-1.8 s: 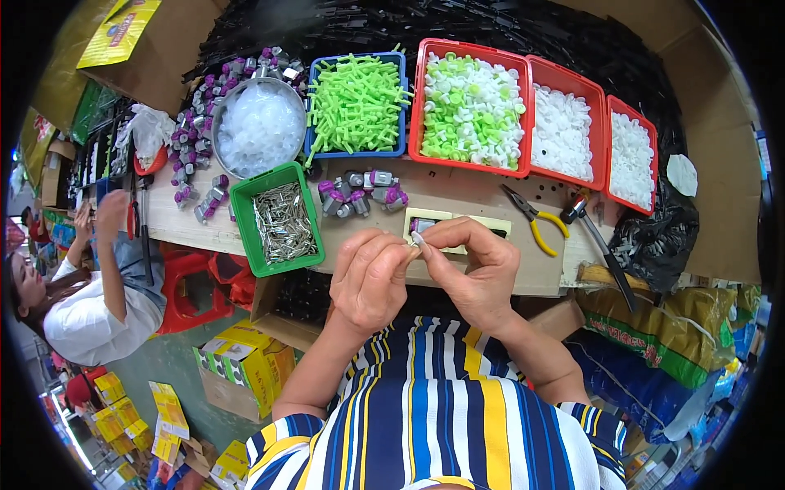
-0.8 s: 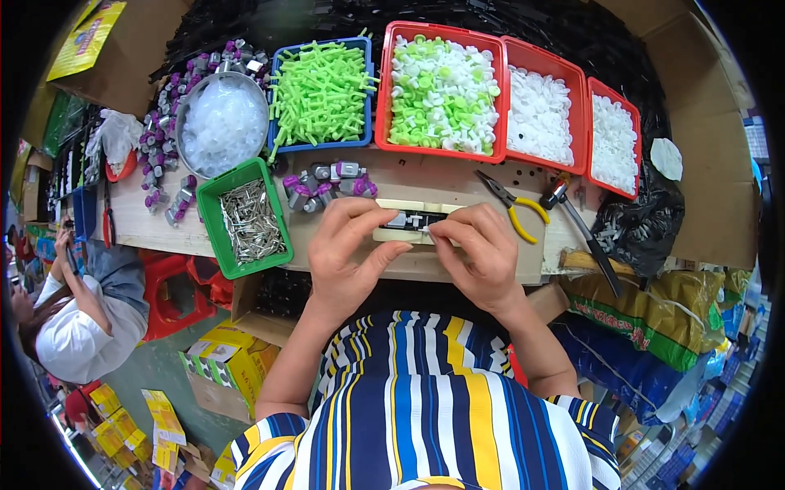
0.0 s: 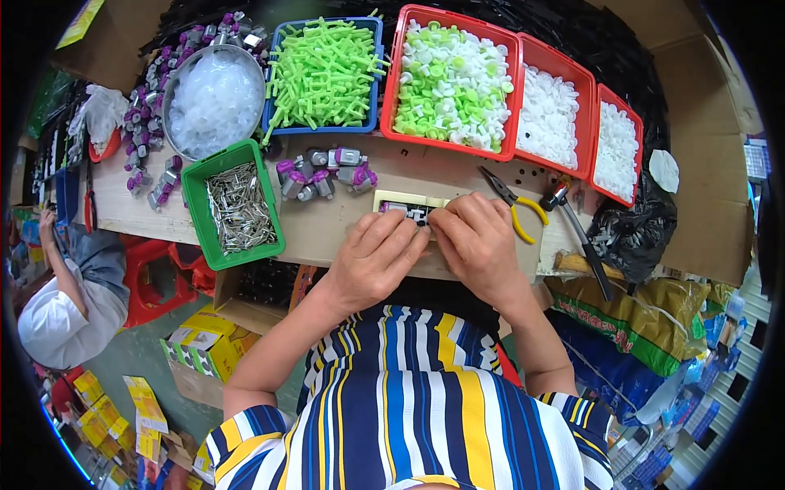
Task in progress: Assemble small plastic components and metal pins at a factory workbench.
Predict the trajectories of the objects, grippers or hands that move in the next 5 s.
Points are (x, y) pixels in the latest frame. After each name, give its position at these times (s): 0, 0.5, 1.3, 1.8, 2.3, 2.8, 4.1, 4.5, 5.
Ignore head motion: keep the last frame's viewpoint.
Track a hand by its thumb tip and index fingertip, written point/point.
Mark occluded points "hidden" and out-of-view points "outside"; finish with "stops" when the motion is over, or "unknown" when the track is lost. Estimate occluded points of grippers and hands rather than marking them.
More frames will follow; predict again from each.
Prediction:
small white plastic gear: hidden hidden hidden (612, 153) (474, 188) (416, 217) (428, 242) (418, 243) (425, 241)
thin metal pin: hidden hidden hidden hidden (268, 201) (413, 230) (421, 242) (420, 234) (423, 234)
left hand: (412, 254)/(421, 232) (415, 250)/(422, 228) (271, 217)/(268, 199) (252, 199)/(245, 199) (263, 209)/(257, 206) (403, 242)/(402, 230) (409, 247)/(404, 227) (419, 253)/(419, 210) (426, 253)/(427, 220)
right hand: (439, 229)/(437, 218) (439, 238)/(437, 222) (598, 145)/(602, 136) (616, 147)/(618, 145) (475, 191)/(475, 176) (422, 219)/(420, 213) (433, 239)/(425, 233) (432, 249)/(433, 237) (436, 247)/(437, 234)

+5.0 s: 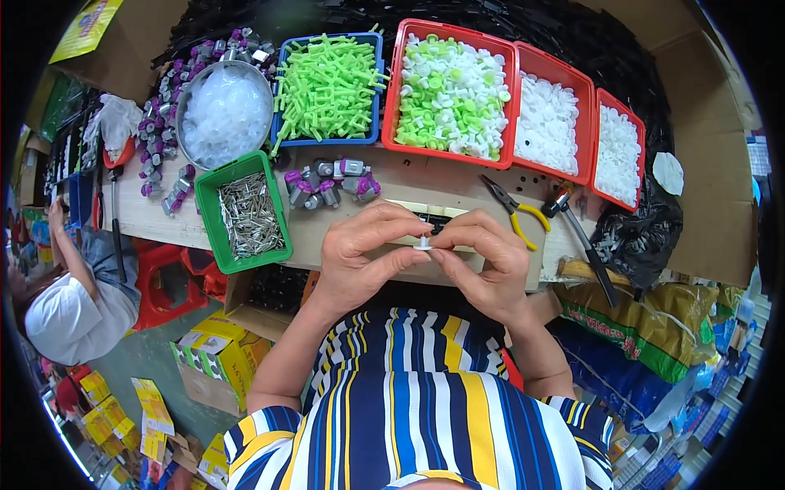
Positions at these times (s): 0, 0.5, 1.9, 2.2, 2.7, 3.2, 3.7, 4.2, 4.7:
small white plastic gear: (423, 246) (419, 245) (436, 230) stops
thin metal pin: (423, 240) (422, 239) (437, 228) (434, 224) hidden hidden hidden hidden hidden
small metal spring: hidden hidden hidden hidden hidden hidden hidden (601, 227) (565, 200)
left hand: (426, 259)/(427, 227) (424, 262)/(424, 228) (422, 260)/(433, 243) (423, 254)/(432, 237) (418, 257)/(426, 239) (411, 247)/(425, 233) (420, 256)/(436, 234) (370, 86)/(378, 75) (276, 75)/(274, 61)
right hand: (436, 253)/(436, 240) (427, 257)/(429, 244) (452, 237)/(450, 225) (451, 237)/(448, 223) (453, 254)/(447, 230) (475, 239)/(470, 220) (579, 210)/(590, 216) (596, 226)/(598, 224) (569, 207)/(563, 192)

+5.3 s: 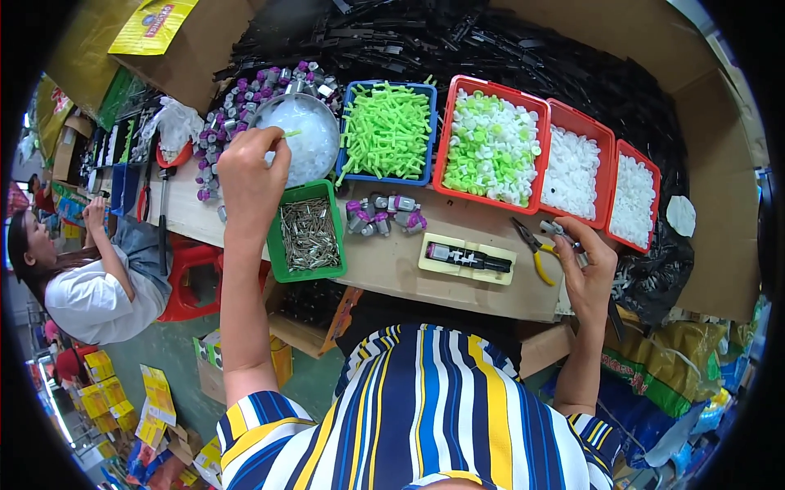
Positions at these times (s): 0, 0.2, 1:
green plastic rod: (290, 134) (310, 144) (454, 239)
small metal spring: (552, 228) (536, 223) (487, 248)
left hand: (280, 143)/(279, 135) (298, 157)/(297, 146) (441, 243)/(442, 234)
right hand: (559, 238)/(561, 220) (542, 236)/(543, 215) (500, 257)/(498, 240)

